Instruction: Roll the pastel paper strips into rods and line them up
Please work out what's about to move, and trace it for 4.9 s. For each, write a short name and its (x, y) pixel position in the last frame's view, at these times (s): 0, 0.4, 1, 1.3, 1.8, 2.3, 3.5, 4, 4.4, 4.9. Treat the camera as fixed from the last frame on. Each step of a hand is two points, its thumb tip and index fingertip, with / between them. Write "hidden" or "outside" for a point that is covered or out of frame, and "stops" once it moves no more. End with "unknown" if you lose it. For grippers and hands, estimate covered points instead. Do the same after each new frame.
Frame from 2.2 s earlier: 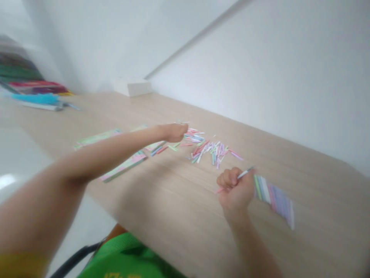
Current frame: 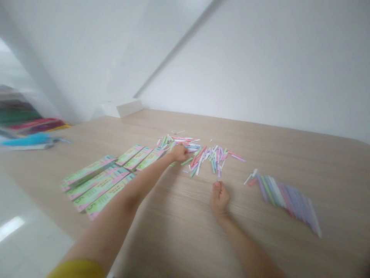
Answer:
pink pen-like rod: (219, 185) (217, 185) (218, 185) (218, 185) (210, 181) (201, 189) (199, 192) (197, 190) (200, 190) (203, 191)
short pink tube: hidden hidden (202, 151) (203, 150) (197, 174) (195, 183) (190, 181) (192, 182) (196, 182) (199, 183)
right hand: (217, 183)/(214, 192) (216, 184)/(214, 193) (215, 185)/(213, 194) (218, 184)/(213, 192) (209, 181)/(208, 186) (200, 192)/(200, 189) (202, 187)/(200, 191) unknown

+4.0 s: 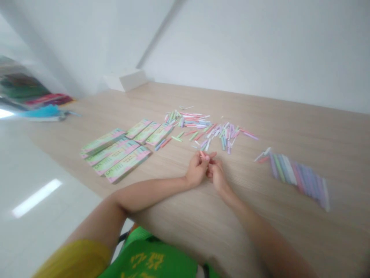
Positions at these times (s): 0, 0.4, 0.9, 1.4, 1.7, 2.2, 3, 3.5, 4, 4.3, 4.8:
pink pen-like rod: (208, 163) (210, 164) (213, 164) (217, 168) (215, 175) (212, 179) (214, 180) (216, 179) (209, 190) (217, 184) (211, 194)
left hand: (210, 156)/(208, 159) (212, 156)/(209, 158) (216, 160)/(214, 167) (214, 161)/(217, 152) (208, 169)/(205, 171) (204, 172)/(205, 173) (207, 177)/(208, 174) (208, 179)/(209, 172) unknown

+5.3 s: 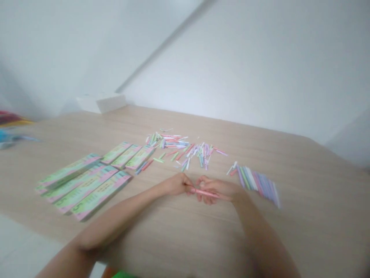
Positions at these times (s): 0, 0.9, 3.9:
pink pen-like rod: (205, 193) (214, 200) (277, 195)
left hand: (196, 192)/(191, 198) (205, 200)/(200, 211) (156, 162)/(155, 167)
right hand: (199, 189)/(197, 187) (214, 194)/(208, 201) unknown

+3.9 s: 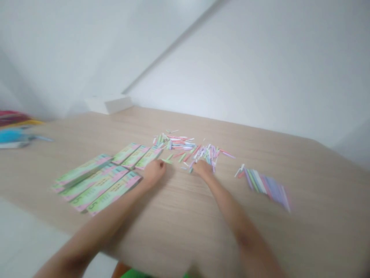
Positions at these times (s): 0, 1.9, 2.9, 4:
white tube: hidden (218, 177) (203, 179) (207, 179)
left hand: (165, 163)/(163, 167) (183, 165)/(187, 162) (201, 184)/(194, 182) (178, 170)/(179, 171)

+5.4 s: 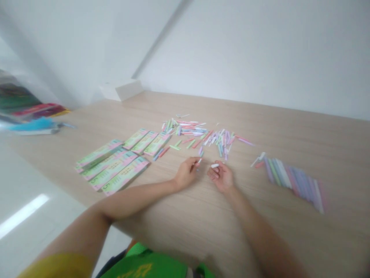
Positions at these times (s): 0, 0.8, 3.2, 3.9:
white tube: (215, 165) (215, 170) (232, 169) (227, 164)
small light blue piece: (199, 162) (195, 170) stops
left hand: (199, 163)/(203, 161) (205, 176)/(205, 184) unknown
right hand: (217, 162)/(218, 166) (215, 164)/(218, 168) (227, 171)/(225, 171) (224, 167)/(221, 169)

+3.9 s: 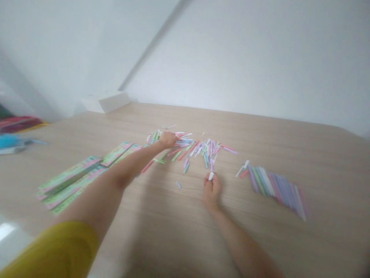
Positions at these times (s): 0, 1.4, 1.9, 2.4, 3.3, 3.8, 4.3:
white tube: (211, 176) (213, 173) (203, 174) (192, 187) (194, 192) (192, 196) (193, 189)
thin white stick: hidden (183, 136) (185, 176) (180, 196) (177, 199) (174, 199) (191, 182)
left hand: (178, 144)/(176, 143) (184, 140)/(184, 141) (189, 174)/(186, 178) (182, 200)/(180, 197) (182, 202)/(178, 201) (179, 204)/(175, 200) unknown
right hand: (208, 180)/(205, 182) (211, 176)/(207, 178) (205, 177)/(200, 177) (195, 187)/(189, 191) (196, 190)/(193, 196) (193, 194)/(192, 199) (194, 193)/(192, 200)

